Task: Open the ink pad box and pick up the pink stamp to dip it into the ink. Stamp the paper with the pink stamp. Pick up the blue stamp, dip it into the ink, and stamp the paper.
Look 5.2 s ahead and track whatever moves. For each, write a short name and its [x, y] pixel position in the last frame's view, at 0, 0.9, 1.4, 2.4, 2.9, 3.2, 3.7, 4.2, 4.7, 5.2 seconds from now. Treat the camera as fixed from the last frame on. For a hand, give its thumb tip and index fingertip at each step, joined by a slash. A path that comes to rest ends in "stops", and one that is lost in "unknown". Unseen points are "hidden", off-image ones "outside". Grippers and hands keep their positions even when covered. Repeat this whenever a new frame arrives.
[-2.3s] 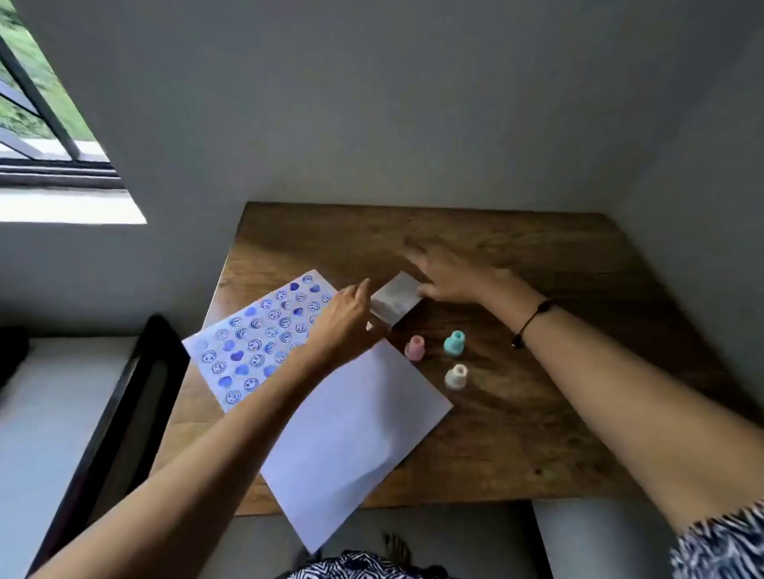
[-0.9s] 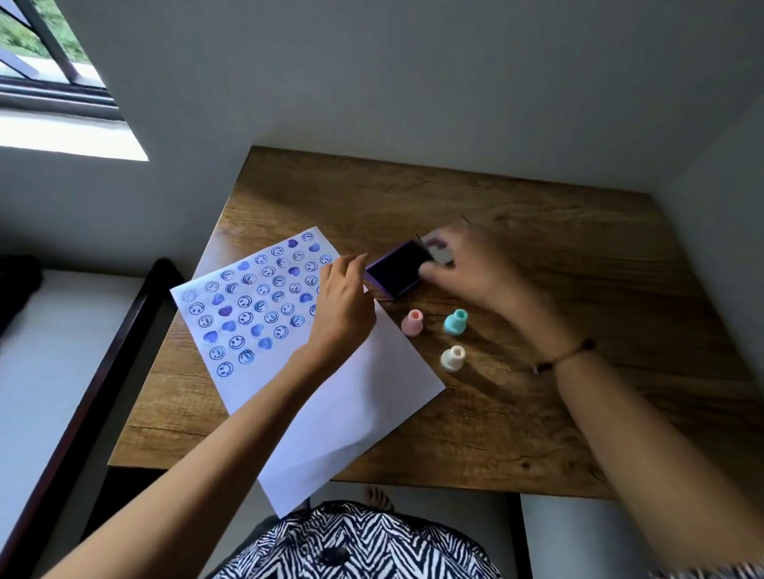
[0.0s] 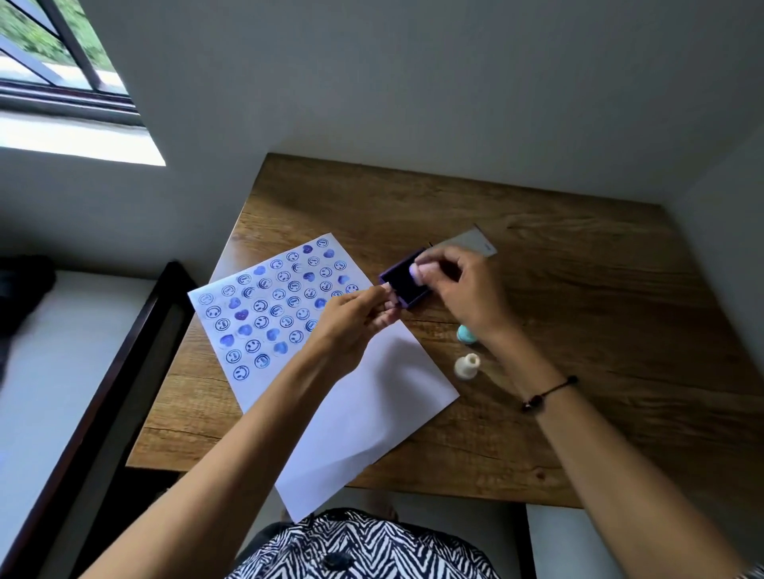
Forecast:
pink stamp: [421, 272] [412, 272] [408, 273] [246, 388] [246, 391] [258, 380] [282, 359] [305, 336] [408, 332] [495, 311]
pink stamp cap: [388, 293] [370, 292] [317, 302] [213, 349] [214, 351] [214, 352] [216, 353] [286, 337] [386, 333] hidden
left hand: [390, 288]/[398, 297] [367, 280]/[375, 288] [312, 288]/[322, 297] [211, 343]/[213, 352] [209, 343]/[217, 352] [211, 344]/[218, 353] [214, 344]/[222, 350] [285, 341]/[298, 330] [388, 335]/[391, 341] [437, 320]/[450, 316]
right hand: [418, 265]/[415, 261] [415, 268]/[408, 267] [411, 264]/[403, 264] [244, 376]/[246, 373] [243, 378]/[235, 369] [238, 376]/[228, 363] [260, 362]/[262, 357] [283, 331]/[288, 321] [387, 328]/[389, 320] [495, 301]/[492, 293]

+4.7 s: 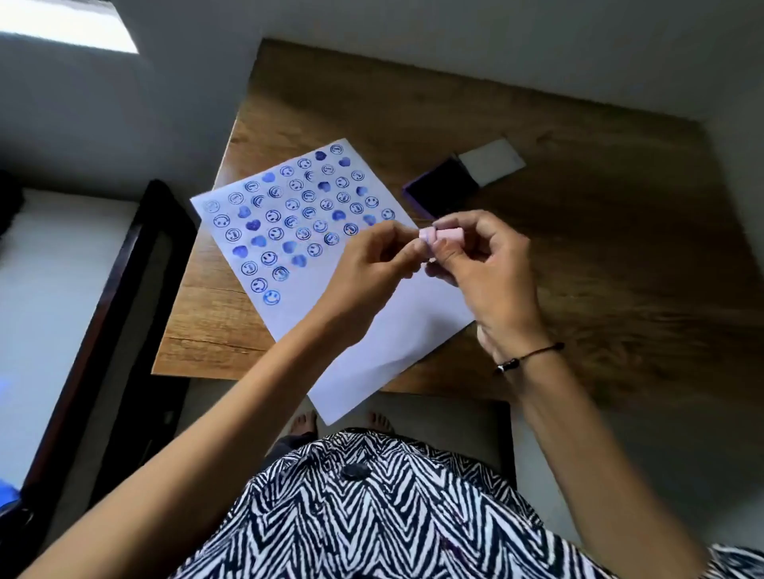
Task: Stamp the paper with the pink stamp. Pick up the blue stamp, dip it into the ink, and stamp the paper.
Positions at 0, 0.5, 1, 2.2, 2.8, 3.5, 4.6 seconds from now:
pink stamp: [448, 238] [522, 227] hidden hidden [531, 225] stops
turquoise blue stamp: [495, 246] [495, 246] [491, 237] [438, 180] [430, 195] [296, 274] [282, 286]
turquoise blue stamp cap: hidden hidden hidden [393, 196] [371, 207] [240, 255] [243, 259]
left hand: [427, 240]/[432, 246] [471, 230]/[483, 228] [460, 232]/[465, 221] [387, 183]/[398, 192] [365, 194]/[376, 200] [230, 247]/[249, 252] [234, 254]/[241, 249]
right hand: [427, 231]/[430, 224] [526, 215]/[522, 207] [495, 226]/[488, 214] [446, 180]/[433, 175] [437, 194]/[422, 187] [300, 270]/[292, 259] [288, 269]/[278, 263]

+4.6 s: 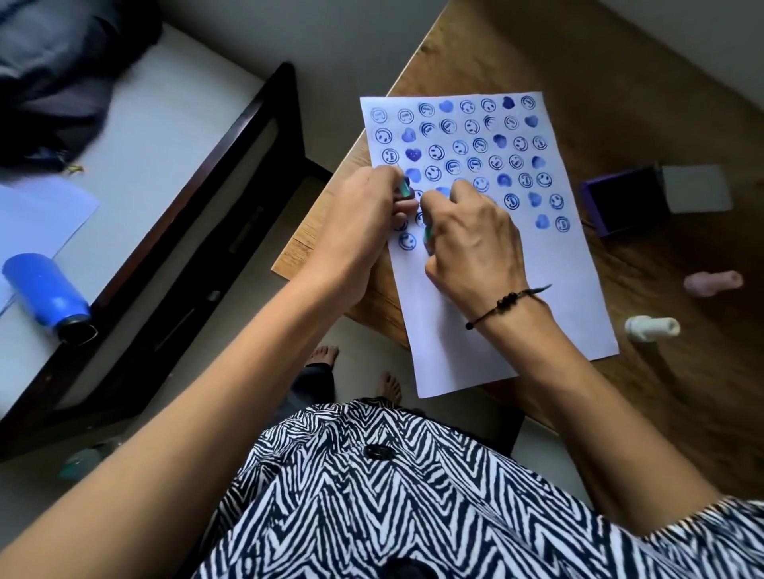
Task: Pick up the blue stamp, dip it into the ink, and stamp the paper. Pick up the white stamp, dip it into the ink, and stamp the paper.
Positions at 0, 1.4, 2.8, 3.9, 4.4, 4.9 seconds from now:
turquoise blue stamp: [429, 235] [580, 235] hidden hidden [708, 322] [708, 322]
white stamp: [652, 328] [652, 328] [682, 278] [613, 192] [577, 187] [457, 223]
turquoise blue stamp cap: [405, 189] [570, 232] hidden hidden hidden hidden
white stamp cap: hidden hidden [670, 270] [617, 201] [491, 160] [433, 182]
left hand: [398, 180]/[407, 177] [565, 233]/[577, 230] [664, 260]/[680, 268] [620, 186]/[627, 209] [486, 143]/[501, 162] [426, 163]/[439, 181]
right hand: [443, 220]/[432, 208] [582, 230]/[588, 213] [681, 263]/[689, 250] [628, 190]/[617, 183] [566, 187]/[571, 172] [463, 216]/[465, 206]

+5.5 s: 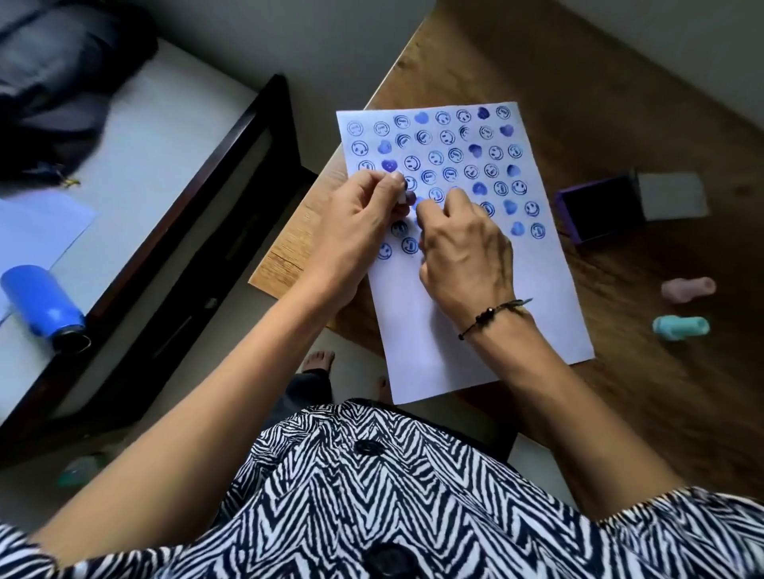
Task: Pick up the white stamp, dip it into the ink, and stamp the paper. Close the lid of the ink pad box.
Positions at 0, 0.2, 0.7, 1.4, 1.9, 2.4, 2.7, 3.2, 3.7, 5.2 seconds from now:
grey ink pad lid: [672, 196] [672, 196] [672, 196] [672, 196] [672, 196] [672, 196] [681, 195] [708, 188] [682, 187] [584, 215]
white stamp: [450, 231] [457, 230] [476, 229] [531, 252] [636, 287] [636, 302] [636, 302] [636, 302] [636, 302] hidden
white stamp cap: [403, 195] [406, 197] [408, 199] [506, 244] hidden hidden hidden hidden hidden hidden
left hand: [401, 174]/[410, 194] [403, 177]/[412, 194] [403, 181]/[412, 197] [502, 244]/[517, 234] [626, 281]/[638, 280] [652, 258]/[667, 243] [689, 217]/[693, 160] [712, 215]/[715, 153] [670, 219]/[691, 141] [543, 198]/[587, 134]
right hand: [436, 221]/[428, 214] [439, 222]/[426, 212] [473, 227]/[471, 218] [525, 242]/[531, 232] [646, 284]/[647, 275] [678, 265]/[684, 256] [729, 200]/[715, 214] [756, 184]/[735, 192] outside/[687, 154] [557, 242]/[619, 191]

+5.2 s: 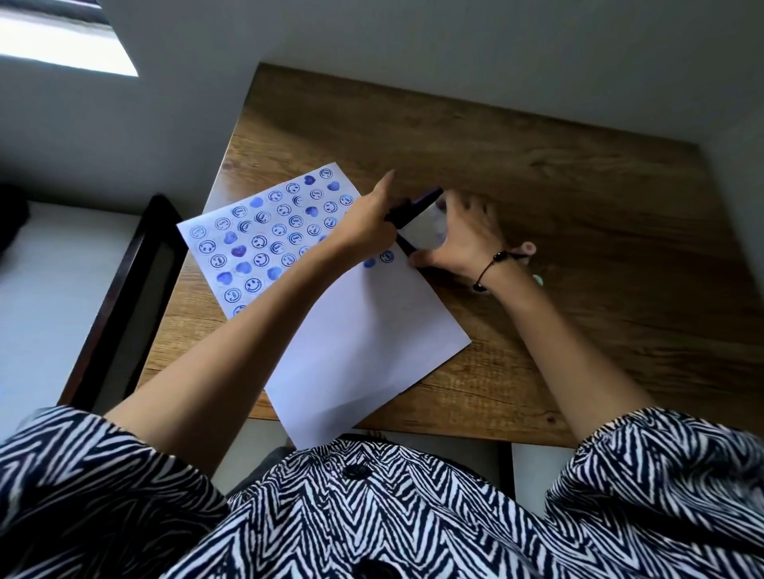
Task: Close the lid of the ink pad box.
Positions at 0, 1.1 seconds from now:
grey ink pad lid: [426, 227] [414, 216]
left hand: [376, 229]/[390, 169] [393, 235]/[393, 172]
right hand: [408, 258]/[439, 200] [392, 240]/[426, 197]

